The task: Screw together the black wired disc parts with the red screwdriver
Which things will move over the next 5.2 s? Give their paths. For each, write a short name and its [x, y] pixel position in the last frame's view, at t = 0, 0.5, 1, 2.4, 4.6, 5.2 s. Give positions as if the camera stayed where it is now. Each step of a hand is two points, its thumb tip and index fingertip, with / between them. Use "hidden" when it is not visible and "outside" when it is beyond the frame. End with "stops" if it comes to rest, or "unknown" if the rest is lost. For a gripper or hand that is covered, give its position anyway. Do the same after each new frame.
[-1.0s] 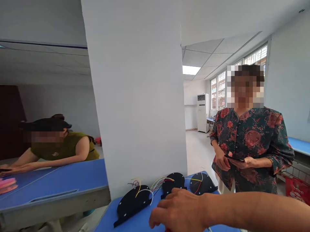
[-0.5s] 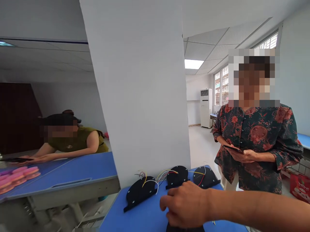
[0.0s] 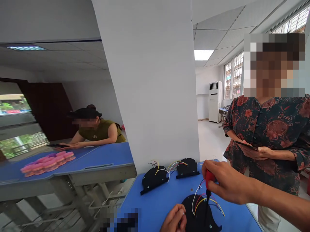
red-handled screwdriver: [209, 187] [213, 189] [212, 191] [211, 190] [210, 174] [207, 174]
left hand: [185, 208]/[183, 211] [207, 227]/[214, 223] [206, 225]/[215, 228] [212, 228]/[216, 222] [201, 209]/[202, 196] [202, 210]/[205, 199]
right hand: [210, 183]/[206, 181] [215, 186]/[210, 183] [212, 190]/[210, 187] [206, 189]/[209, 183] [210, 167]/[206, 166] [207, 165]/[203, 164]

